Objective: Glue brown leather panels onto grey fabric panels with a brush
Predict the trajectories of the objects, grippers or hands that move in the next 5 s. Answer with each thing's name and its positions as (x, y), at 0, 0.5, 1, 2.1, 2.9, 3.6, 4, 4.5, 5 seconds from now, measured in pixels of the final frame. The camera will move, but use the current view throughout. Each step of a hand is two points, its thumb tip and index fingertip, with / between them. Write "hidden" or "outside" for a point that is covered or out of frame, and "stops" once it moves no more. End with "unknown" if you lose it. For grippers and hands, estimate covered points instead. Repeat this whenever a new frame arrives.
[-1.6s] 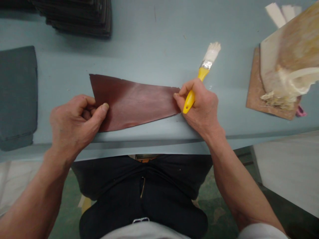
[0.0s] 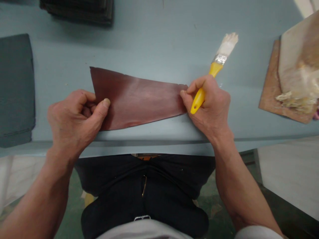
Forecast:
yellow-handled glue brush: (215, 69) (215, 68) (214, 70) (254, 61) (177, 78) (172, 82) (173, 83) (176, 79) (145, 87)
left hand: (105, 103)/(98, 109) (104, 102)/(97, 109) (104, 105)/(99, 108) (107, 105)/(96, 109) (109, 112)/(105, 108) (130, 122)/(135, 107) (128, 113)/(114, 84) (120, 107)/(108, 76) (114, 105)/(109, 79)
right hand: (181, 93)/(186, 94) (181, 93)/(187, 95) (182, 94)/(188, 96) (201, 92)/(207, 90) (152, 108)/(156, 107) (146, 105)/(152, 109) (146, 104)/(151, 107) (151, 100)/(149, 103) (117, 112)/(120, 102)

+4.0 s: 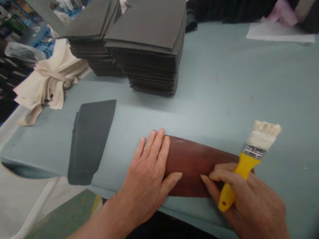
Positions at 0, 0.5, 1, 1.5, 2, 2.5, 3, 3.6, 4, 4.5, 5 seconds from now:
yellow-handled glue brush: (248, 163) (257, 164) (207, 154) (226, 156) (226, 151) (224, 153) (216, 146) (219, 148) (231, 154) (238, 159) (232, 157)
left hand: (179, 172)/(169, 139) (172, 164)/(167, 133) (168, 162)/(166, 134) (170, 159)/(164, 132) (194, 170)/(196, 145) (185, 166)/(178, 137) (186, 166)/(182, 139) (199, 170)/(199, 141) (198, 171)/(200, 144) (194, 175)/(185, 142) (179, 169)/(166, 138)
right hand: (206, 173)/(211, 176) (216, 174)/(216, 181) (171, 173)/(177, 164) (195, 171)/(198, 162) (210, 173)/(197, 158) (208, 170)/(195, 160) (202, 165)/(191, 155) (198, 164)/(194, 149) (205, 171)/(198, 153) (204, 170)/(203, 157) (200, 167)/(201, 155)

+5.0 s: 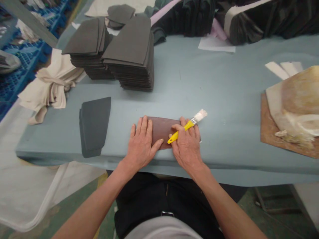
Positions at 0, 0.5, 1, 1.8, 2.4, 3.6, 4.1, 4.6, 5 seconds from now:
yellow-handled glue brush: (189, 125) (189, 122) (185, 125) (184, 127) (173, 138) (180, 134) (178, 134) (177, 135) (175, 136)
grey fabric panel: hidden hidden hidden hidden hidden (155, 137) (158, 142) (157, 148) hidden
left hand: (160, 139)/(151, 121) (126, 149)/(126, 141) (145, 165)/(147, 161) (150, 157)/(151, 149) (143, 149)/(144, 137) (145, 142)/(151, 148) (145, 144)/(150, 144) (145, 147)/(143, 141) (142, 142)/(140, 127)
right hand: (172, 135)/(173, 128) (171, 135)/(172, 129) (169, 141)/(170, 134) (169, 144)/(172, 135) (162, 153)/(160, 152) (168, 148)/(168, 145) (168, 147)/(168, 144) (166, 150)/(165, 146) (163, 151)/(161, 148)

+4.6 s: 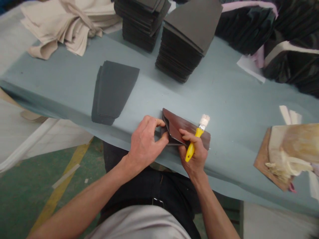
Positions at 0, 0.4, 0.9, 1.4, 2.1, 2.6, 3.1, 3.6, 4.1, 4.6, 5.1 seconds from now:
yellow-handled glue brush: (199, 133) (195, 134) (222, 157) (253, 165) (243, 158) (242, 159) (241, 159) (241, 159) (242, 157) (237, 157) (232, 154)
brown leather panel: (183, 129) (184, 131) (186, 128) (187, 122) (234, 65) hidden hidden hidden hidden hidden hidden
grey fabric panel: (172, 138) hidden hidden hidden (264, 46) outside (193, 1) (198, 20) stops
left hand: (162, 133)/(163, 127) (160, 127)/(167, 111) (162, 124)/(173, 121) (168, 112)/(180, 111) (233, 26)/(221, 40) outside outside (164, 14)/(170, 25) (177, 145)/(179, 131) (172, 144)/(177, 130) (172, 144)/(179, 131)
right hand: (180, 143)/(182, 139) (176, 143)/(178, 139) (182, 154)/(193, 155) (211, 154)/(223, 157) (217, 154)/(222, 151) unknown

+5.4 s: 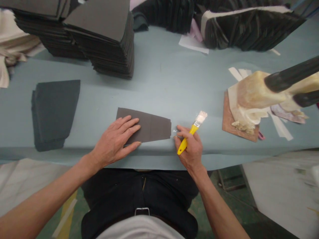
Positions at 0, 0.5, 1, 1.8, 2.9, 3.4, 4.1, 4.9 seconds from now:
yellow-handled glue brush: (193, 130) (198, 134) (159, 138) (131, 135) (109, 126) (103, 127) (128, 121) (154, 117)
left hand: (138, 143)/(142, 128) (136, 140)/(140, 129) (125, 129)/(131, 124) (125, 130)/(133, 125) (123, 127)/(134, 122) (125, 128)/(132, 123) (122, 128)/(133, 123) (117, 127)/(132, 119)
right hand: (175, 136)/(176, 135) (201, 149)/(193, 135) (173, 135)/(160, 135) (128, 123)/(133, 132) (94, 121)/(120, 129) (85, 125)/(116, 132) (116, 118)/(135, 127) (141, 118)/(158, 126)

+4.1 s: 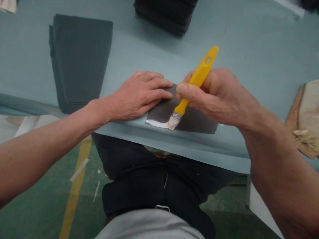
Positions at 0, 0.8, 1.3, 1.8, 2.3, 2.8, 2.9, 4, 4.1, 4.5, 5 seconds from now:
yellow-handled glue brush: (188, 95) (225, 97) (242, 102) (287, 81) (214, 43) (189, 35) (189, 36) (235, 59) (239, 61) (253, 72) (289, 82)
left hand: (161, 103)/(172, 100) (151, 101)/(175, 94) (148, 101)/(176, 96) (156, 103)/(168, 98) (161, 104)/(164, 102) (161, 105)/(162, 105) (161, 105)/(162, 105) (157, 105)/(165, 100) (156, 104)/(165, 100) (153, 105)/(166, 100) (152, 103)/(165, 99)
right hand: (173, 86)/(192, 106) (209, 93)/(220, 112) (223, 98)/(242, 113) (283, 62)/(264, 93) (215, 7)/(205, 50) (178, 10)/(181, 44) (178, 12)/(181, 44) (215, 51)/(222, 71) (221, 51)/(228, 75) (238, 63)/(245, 82) (274, 75)/(277, 97)

